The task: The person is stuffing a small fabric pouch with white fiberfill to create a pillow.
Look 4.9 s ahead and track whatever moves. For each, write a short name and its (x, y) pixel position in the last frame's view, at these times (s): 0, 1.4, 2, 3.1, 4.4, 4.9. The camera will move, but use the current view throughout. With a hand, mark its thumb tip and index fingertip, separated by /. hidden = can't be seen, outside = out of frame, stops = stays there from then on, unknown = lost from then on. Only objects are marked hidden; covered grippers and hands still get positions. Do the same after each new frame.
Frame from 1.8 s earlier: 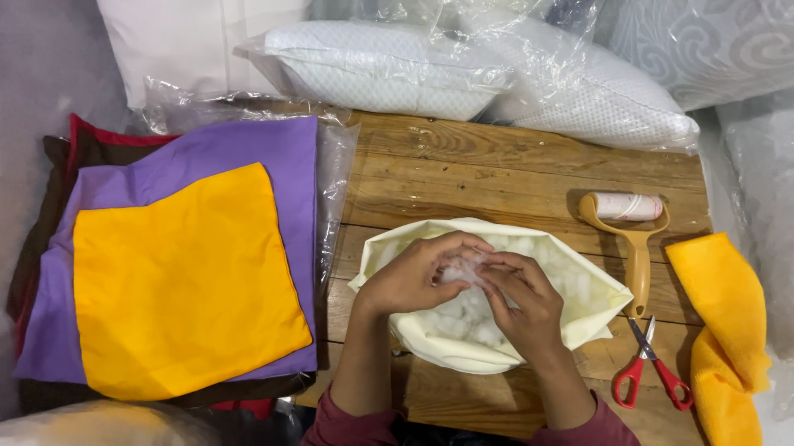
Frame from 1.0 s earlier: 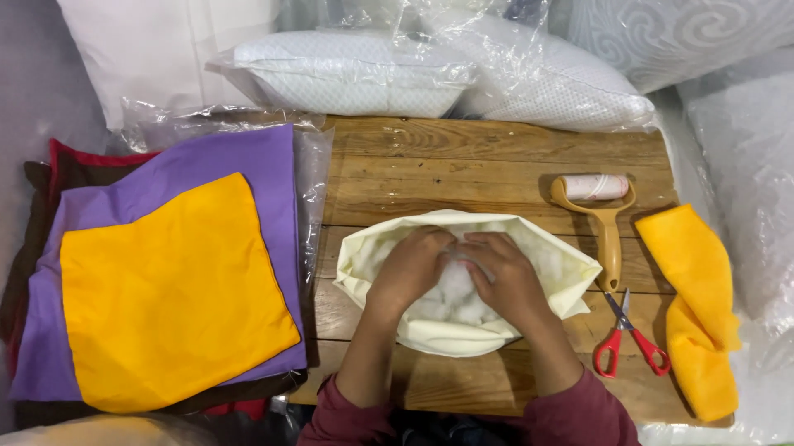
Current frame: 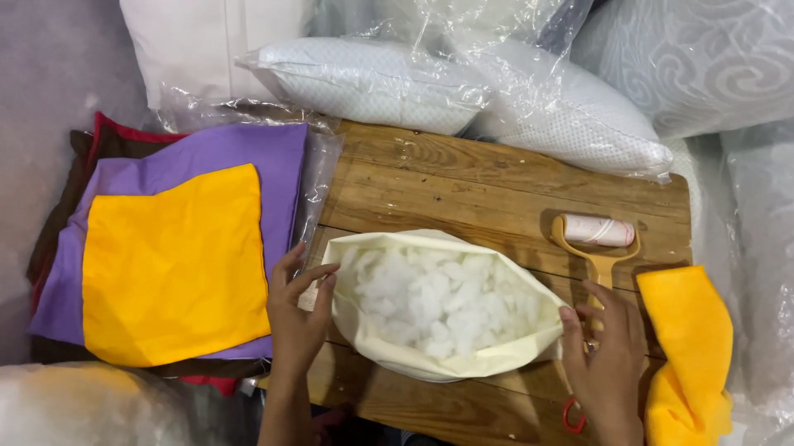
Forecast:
cream fabric pouch: (444, 305) (454, 300) (462, 344) (432, 337) outside outside
left hand: (329, 277)/(334, 267) (322, 276)/(325, 267) (240, 278)/(243, 283) (389, 348)/(384, 347) outside outside
right hand: (569, 312)/(582, 287) (619, 330)/(617, 320) (708, 351)/(701, 344) (432, 391)/(434, 358) outside outside

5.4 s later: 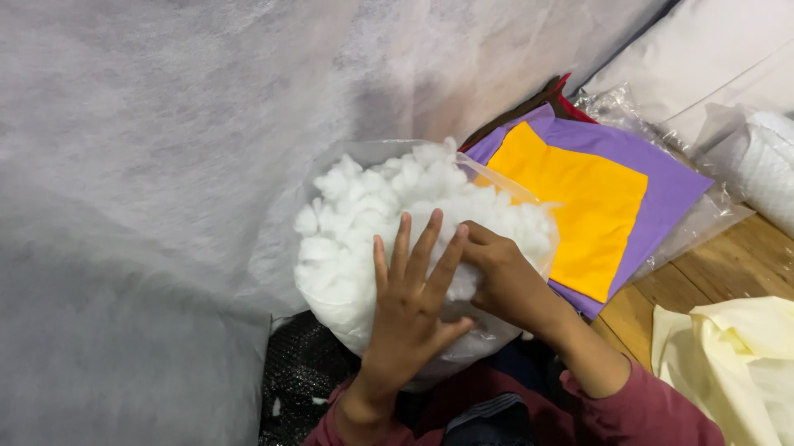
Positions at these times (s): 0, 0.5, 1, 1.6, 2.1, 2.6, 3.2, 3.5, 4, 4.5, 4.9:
handful of white fiberfill: (457, 263) (520, 276) outside outside outside outside outside outside outside outside outside
left hand: (480, 319)/(462, 230) (454, 286)/(450, 245) (599, 408)/(580, 381) outside outside outside outside outside outside outside outside
right hand: (475, 286)/(443, 256) (518, 294)/(539, 290) outside outside outside outside outside outside outside outside outside

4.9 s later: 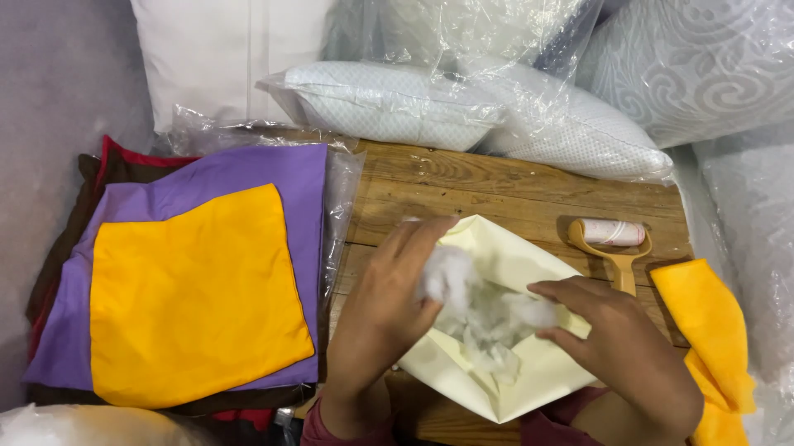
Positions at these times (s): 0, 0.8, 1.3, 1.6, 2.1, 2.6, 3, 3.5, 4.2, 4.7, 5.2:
handful of white fiberfill: (457, 285) (490, 302) (458, 286) (513, 306) (429, 265) (517, 311) (460, 294) (492, 285) (519, 308) (499, 307) (485, 289)
left hand: (428, 293)/(455, 223) (447, 296)/(457, 290) (423, 291)/(433, 282) (500, 308)/(494, 300) (412, 264)/(416, 257) (525, 321)/(531, 284) (444, 280)/(453, 278) (486, 271)/(491, 250) (509, 307)/(505, 296) (436, 270)/(436, 271) (492, 279)/(504, 241)
right hand: (545, 325)/(534, 289) (550, 319)/(538, 317) (516, 339)/(521, 299) (521, 309)/(521, 295) (551, 315)/(560, 286) (543, 303)/(533, 291) (573, 287)/(561, 290) (505, 329)/(534, 259) (512, 317)/(515, 295) (592, 330)/(585, 322) (516, 342)/(541, 283)

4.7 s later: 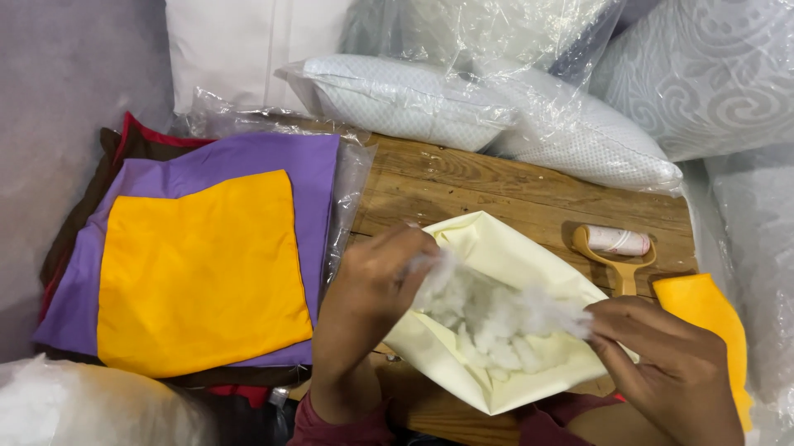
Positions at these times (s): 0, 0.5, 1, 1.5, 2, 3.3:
handful of white fiberfill: (496, 301) (482, 279) (517, 305) (518, 320) (507, 325) (513, 300)
left hand: (436, 260)/(437, 261) (490, 271)/(504, 234) (465, 295)/(501, 293) (541, 352)/(554, 282) (474, 307)/(486, 305) (486, 289)/(490, 295)
right hand: (587, 331)/(580, 322) (511, 336)/(539, 279) (552, 310)/(547, 307) (541, 324)/(545, 308) (564, 332)/(552, 328) (516, 309)/(512, 296)

